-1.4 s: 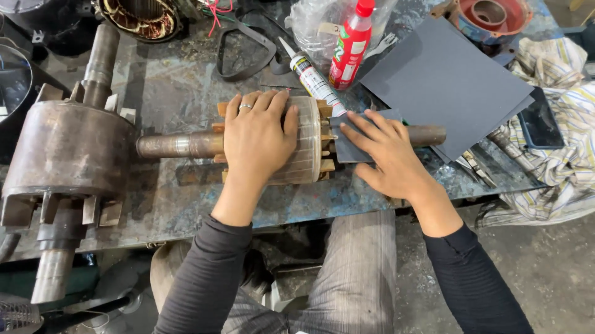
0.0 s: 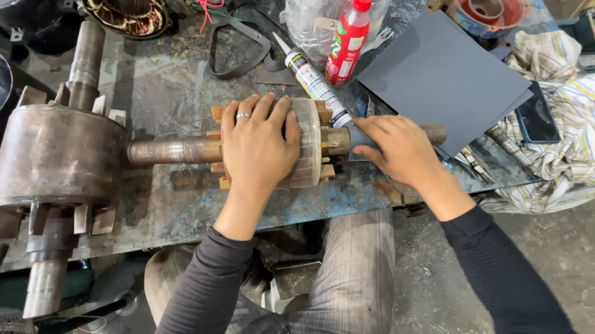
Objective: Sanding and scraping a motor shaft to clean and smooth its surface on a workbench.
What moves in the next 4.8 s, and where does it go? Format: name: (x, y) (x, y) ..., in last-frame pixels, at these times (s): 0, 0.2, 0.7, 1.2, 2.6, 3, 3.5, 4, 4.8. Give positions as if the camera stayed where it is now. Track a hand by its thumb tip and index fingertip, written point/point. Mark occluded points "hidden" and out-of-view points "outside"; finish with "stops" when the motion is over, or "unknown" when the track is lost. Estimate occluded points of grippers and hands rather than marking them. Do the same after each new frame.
small folded gray sandpaper: (374, 140) (354, 142) (353, 143) (356, 145) (362, 139) (372, 141) (365, 188) (342, 197) (332, 187)
smaller motor rotor with striped core and shaft: (273, 144) (271, 145) (270, 145) (272, 146) (272, 148) (270, 147) (275, 133) (285, 124) (284, 122)
left hand: (292, 113)/(288, 98) (291, 112)/(287, 99) (290, 112)/(288, 99) (291, 115)/(289, 101) (276, 129)/(268, 107) (273, 132)/(264, 109) (279, 103)/(290, 91) (285, 77)/(292, 63) (284, 78)/(289, 73)
right hand: (355, 149)/(356, 123) (322, 155)/(325, 129) (327, 157)/(324, 130) (328, 157)/(326, 130) (335, 152)/(339, 127) (352, 151)/(355, 122) (348, 184)/(365, 166) (325, 200)/(346, 177) (312, 191)/(335, 175)

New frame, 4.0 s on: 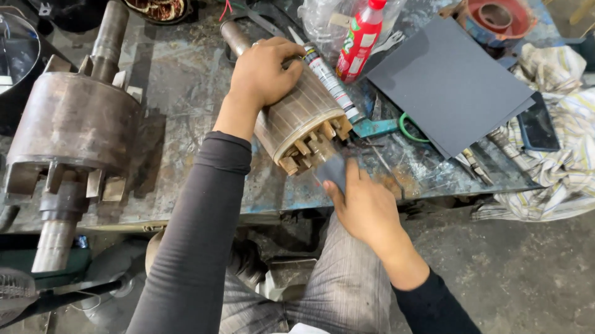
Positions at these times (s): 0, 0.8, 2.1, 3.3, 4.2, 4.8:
small folded gray sandpaper: (342, 184) (333, 174) (329, 172) (337, 185) (338, 181) (329, 179)
left hand: (296, 64)/(304, 52) (295, 65)/(300, 61) (291, 63)/(298, 61) (288, 62)/(297, 61) (287, 59)/(296, 61) (283, 61)/(293, 62)
right hand: (326, 184)/(347, 165) (314, 176)/(337, 163) (309, 172)/(334, 151) (320, 186)/(342, 163) (317, 183)/(342, 164) (305, 170)/(333, 138)

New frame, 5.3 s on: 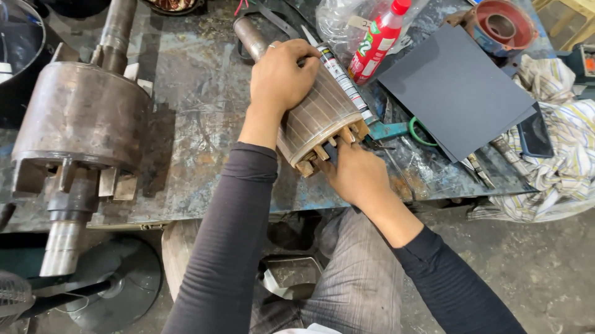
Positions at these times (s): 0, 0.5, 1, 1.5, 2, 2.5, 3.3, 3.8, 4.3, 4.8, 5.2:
small folded gray sandpaper: (342, 171) (344, 172) (350, 173) (339, 168) (337, 169) (344, 172) (350, 179) (361, 185) (357, 186) (350, 176) (353, 186)
left hand: (309, 60)/(319, 62) (308, 61)/(318, 62) (310, 61)/(319, 62) (309, 62)/(317, 63) (307, 61)/(313, 61) (318, 61)/(321, 65) (317, 58)/(322, 61) (322, 56)/(326, 65) (315, 59)/(321, 64) stops
right hand: (318, 162)/(342, 160) (324, 173)/(350, 154) (326, 163)/(347, 169) (345, 167)/(341, 164) (313, 167)/(340, 154) (323, 170)/(352, 151) (332, 185)/(365, 153) (334, 171)/(363, 145) (330, 180)/(359, 160) (325, 175)/(356, 160) (332, 187)/(365, 155)

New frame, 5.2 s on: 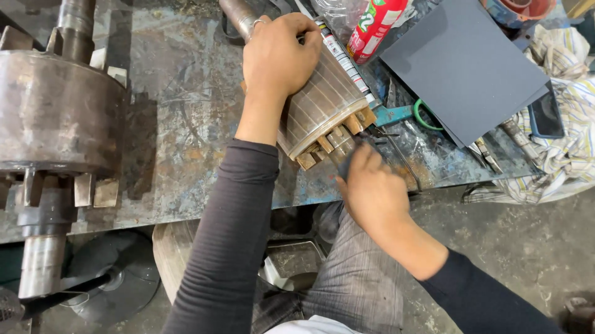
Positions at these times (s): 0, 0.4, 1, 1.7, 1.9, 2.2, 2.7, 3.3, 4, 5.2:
small folded gray sandpaper: (355, 178) (357, 180) (359, 169) (366, 189) (349, 166) (352, 179) (344, 170) (345, 175) (346, 181) (364, 192)
left hand: (308, 36)/(317, 39) (306, 39)/(316, 37) (305, 36)/(315, 34) (300, 40)/(311, 40) (295, 40)/(309, 37) (289, 43)/(304, 39) (285, 41)/(302, 38) (288, 42)/(304, 38) (290, 40)/(305, 38) (291, 41)/(310, 36)
right hand: (332, 180)/(368, 145) (335, 180)/(369, 148) (333, 150)/(355, 164) (330, 176)/(354, 171) (328, 152)/(357, 162) (320, 163)/(349, 138) (320, 158)/(343, 161) (321, 179)/(348, 139) (326, 189)/(345, 142) (336, 178)/(358, 180)

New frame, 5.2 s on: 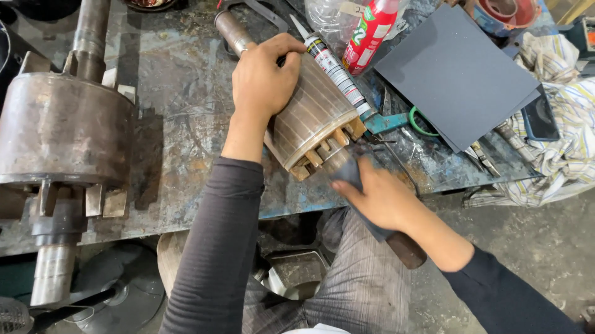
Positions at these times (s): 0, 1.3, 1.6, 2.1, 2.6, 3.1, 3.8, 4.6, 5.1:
small folded gray sandpaper: (363, 198) (348, 183) (357, 191) (345, 180) (336, 179) (360, 191) (365, 185) (350, 177) (346, 173)
right hand: (335, 185)/(357, 186) (327, 176)/(352, 158) (332, 188)/(364, 159) (321, 174)/(352, 154) (310, 182)/(342, 144) (324, 215)/(336, 160) (363, 186)/(341, 160) (329, 175)/(354, 155) (319, 161)/(345, 169)

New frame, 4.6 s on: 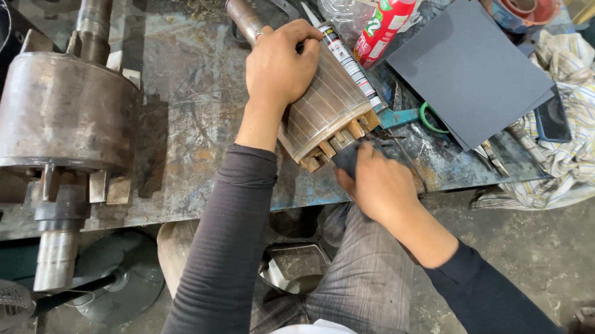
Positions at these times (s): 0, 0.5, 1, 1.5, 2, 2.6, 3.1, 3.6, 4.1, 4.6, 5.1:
small folded gray sandpaper: (358, 172) (354, 168) (358, 168) (343, 168) (357, 170) (345, 165) (356, 178) (363, 173) (371, 172) (360, 175) (379, 174)
smaller motor rotor with striped core and shaft: (313, 94) (314, 95) (315, 95) (312, 97) (311, 96) (313, 98) (314, 96) (322, 90) (324, 89) (318, 92) (322, 86)
left hand: (308, 44)/(320, 42) (311, 42)/(325, 41) (311, 43)/(322, 44) (302, 47)/(318, 44) (302, 46)/(318, 44) (303, 41)/(315, 51) (304, 45)/(319, 41) (322, 38)/(330, 42) (321, 38)/(327, 46) (313, 36)/(326, 39) (332, 31)/(332, 44)
right hand: (337, 169)/(363, 149) (327, 155)/(353, 163) (334, 156)/(357, 165) (323, 163)/(341, 131) (324, 163)/(334, 175) (324, 167)/(350, 155) (339, 180)/(365, 146) (338, 171)/(364, 138) (340, 168)/(348, 151) (341, 179)/(361, 143) (352, 171)/(348, 161)

